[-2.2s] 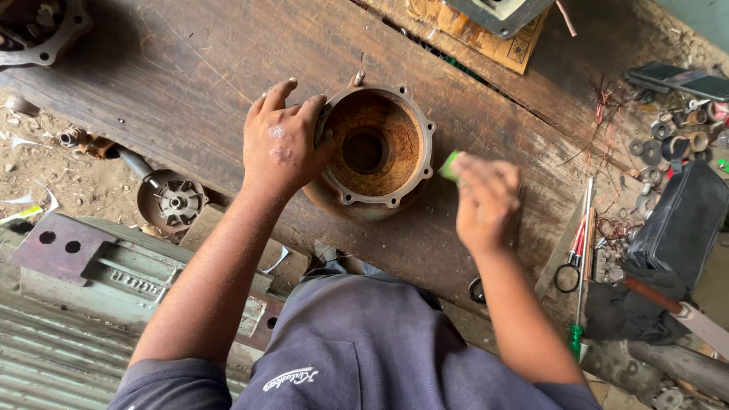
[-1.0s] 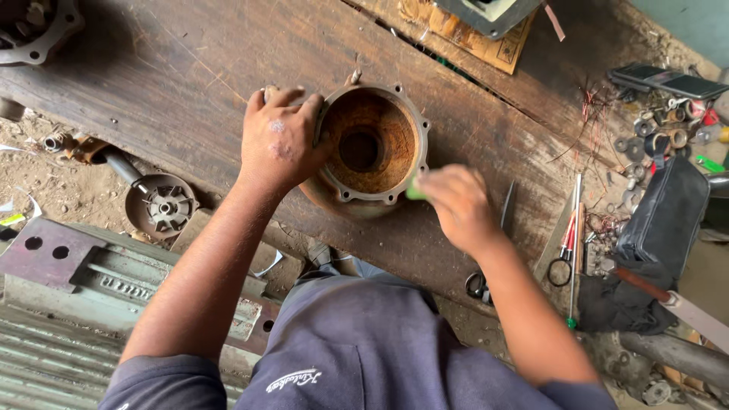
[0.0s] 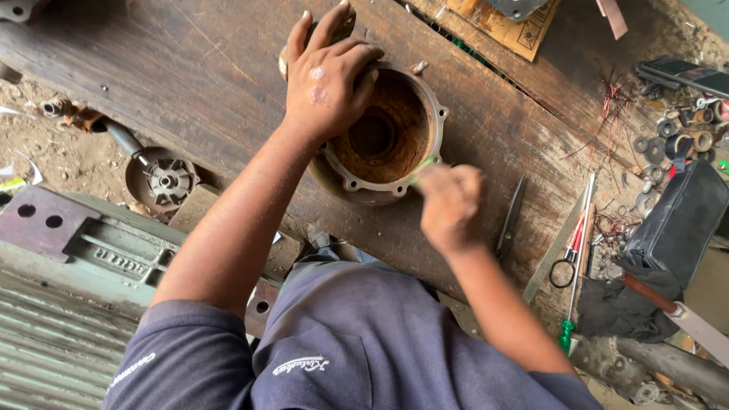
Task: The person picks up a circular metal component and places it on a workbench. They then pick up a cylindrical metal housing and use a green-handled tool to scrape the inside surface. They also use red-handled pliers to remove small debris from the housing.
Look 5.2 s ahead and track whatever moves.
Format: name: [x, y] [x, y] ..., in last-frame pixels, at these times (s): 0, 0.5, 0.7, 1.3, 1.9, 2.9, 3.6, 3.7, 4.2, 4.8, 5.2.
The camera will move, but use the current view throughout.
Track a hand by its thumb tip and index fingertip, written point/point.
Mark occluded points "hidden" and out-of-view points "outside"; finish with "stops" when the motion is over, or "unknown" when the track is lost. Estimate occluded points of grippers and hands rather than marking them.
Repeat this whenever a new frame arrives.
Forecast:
rusty metal pump housing: [374, 131] [374, 131] [374, 130] [375, 129] [373, 127] [378, 129] [383, 124] [383, 124] [378, 113] [402, 138] [406, 142]
green sandpaper piece: [426, 170] [412, 189] [400, 194] [398, 182] [400, 189] [401, 180] [405, 181] [402, 178] [472, 130] [439, 200] [429, 195]
left hand: [372, 75]/[377, 52] [373, 80]/[377, 56] [373, 80]/[377, 54] [376, 77]/[376, 49] [376, 82]/[378, 51] [382, 81]/[381, 50] [389, 79]/[384, 48] [388, 78]/[384, 48] [355, 144]/[299, 89] [364, 128]/[329, 83] [375, 171]/[338, 125]
right hand: [427, 184]/[416, 174] [421, 186]/[411, 179] [422, 188]/[411, 181] [408, 195]/[397, 186] [406, 193]/[395, 186] [408, 193]/[399, 186] [409, 188]/[398, 181] [412, 191]/[402, 184] [474, 139]/[468, 129] [448, 209]/[439, 200] [437, 204]/[427, 195]

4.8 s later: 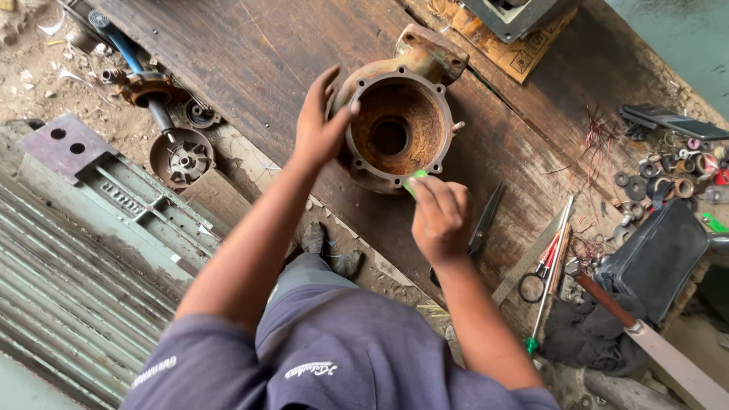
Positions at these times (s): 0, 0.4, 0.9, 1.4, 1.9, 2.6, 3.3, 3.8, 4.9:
green sandpaper piece: [416, 181] [409, 181] [411, 177] [418, 171] [416, 180] [447, 167] [465, 166] [457, 158] [454, 140]
left hand: [361, 111]/[338, 69] [363, 149]/[338, 102] [363, 150]/[336, 103] [363, 151]/[340, 105] [365, 152]/[341, 104] stops
right hand: [424, 193]/[415, 179] [416, 191]/[407, 179] [419, 183]/[409, 174] [418, 185]/[408, 171] [415, 190]/[409, 184] [445, 179]/[435, 173] [466, 174]/[457, 167] [462, 164]/[452, 153] [460, 158]/[450, 143]

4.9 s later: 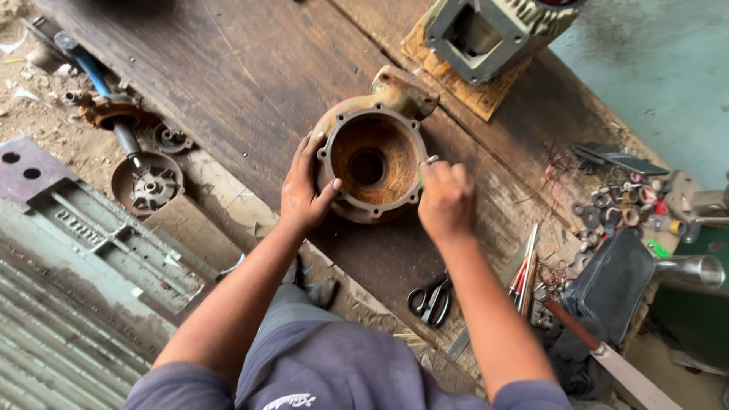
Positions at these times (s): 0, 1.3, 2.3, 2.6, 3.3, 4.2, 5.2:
rusty metal pump housing: [371, 158] [376, 200] [369, 202] [370, 202] [368, 198] [361, 187] [374, 193]
green sandpaper piece: [425, 169] hidden hidden [411, 255] [419, 229] [400, 241] hidden
left hand: [341, 180]/[317, 135] [339, 178]/[365, 131] [331, 203]/[324, 153] [327, 199]/[320, 150] [325, 192]/[320, 148] [317, 176]/[314, 138] [331, 183]/[327, 143]
right hand: [432, 186]/[422, 171] [456, 245]/[461, 234] [413, 271]/[412, 270] [418, 263]/[410, 249] [417, 237]/[412, 225] [409, 230]/[400, 222] [440, 224]/[431, 216]

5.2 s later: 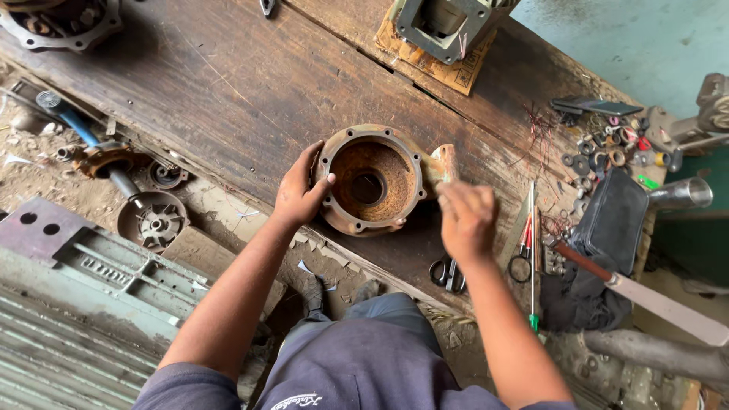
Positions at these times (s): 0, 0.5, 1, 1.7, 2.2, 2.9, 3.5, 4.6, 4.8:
green sandpaper piece: hidden hidden [431, 165] [429, 164] [418, 155] [405, 148] [395, 141] [381, 144] [388, 141]
left hand: [331, 178]/[319, 142] [336, 182]/[322, 146] [339, 184]/[323, 146] [339, 185]/[323, 147] stops
right hand: [441, 196]/[431, 190] [434, 203]/[427, 196] [436, 174]/[425, 167] [434, 170]/[421, 160] [432, 163]/[421, 157] [435, 168]/[422, 159] [407, 145]/[395, 138] [397, 144]/[385, 138] [388, 142]/[377, 138]

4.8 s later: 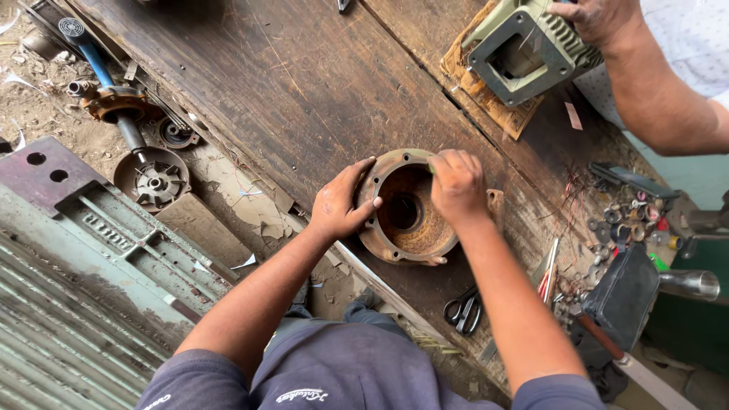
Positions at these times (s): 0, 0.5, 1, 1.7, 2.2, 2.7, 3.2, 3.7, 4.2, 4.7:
rusty metal pump housing: [411, 206] [412, 207] [414, 207] [414, 208] [414, 214] [416, 205] [420, 199] [420, 199] [410, 185] [408, 188]
green sandpaper piece: [432, 166] hidden hidden hidden hidden [437, 189] [446, 229] [454, 269] stops
red-handled pliers: [344, 3] [344, 3] [344, 3] [344, 3] [344, 3] [342, 28] [273, 164] [438, 319] [440, 280] [449, 278]
left hand: [379, 200]/[370, 158] [379, 199]/[370, 157] [378, 198]/[369, 157] [350, 113]/[324, 84] [343, 17]/outside [320, 53]/[314, 56] [201, 185]/[204, 181] [399, 277]/[389, 282] [410, 205]/[395, 203] [409, 208]/[391, 206]
right hand: [429, 167]/[419, 160] [409, 167]/[399, 159] [397, 177]/[388, 171] [480, 254]/[480, 243] [451, 220]/[452, 207] [443, 202]/[446, 187] [448, 265]/[458, 247] [413, 323]/[434, 284] [422, 288]/[414, 264] [429, 276]/[414, 266]

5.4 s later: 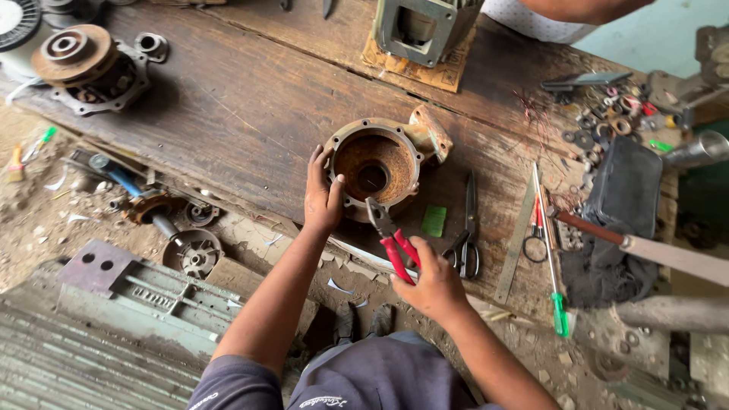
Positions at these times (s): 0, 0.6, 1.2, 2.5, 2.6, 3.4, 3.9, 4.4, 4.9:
red-handled pliers: [391, 237] [406, 232] [365, 282] [406, 233] [406, 230] [406, 222] [407, 221] [439, 233] [438, 243]
left hand: [340, 177]/[327, 148] [345, 177]/[332, 148] [346, 175]/[333, 147] [337, 180]/[327, 154] [337, 179]/[327, 153] [338, 180]/[328, 154] [360, 193]/[326, 159] [353, 194]/[333, 152] [388, 206]/[392, 178]
right hand: [395, 276]/[413, 238] [401, 268]/[420, 233] [393, 303]/[393, 281] [414, 273]/[412, 278] [417, 269]/[414, 274] [413, 243]/[384, 229] [403, 243]/[387, 238] [455, 243]/[435, 260] [459, 257]/[423, 255]

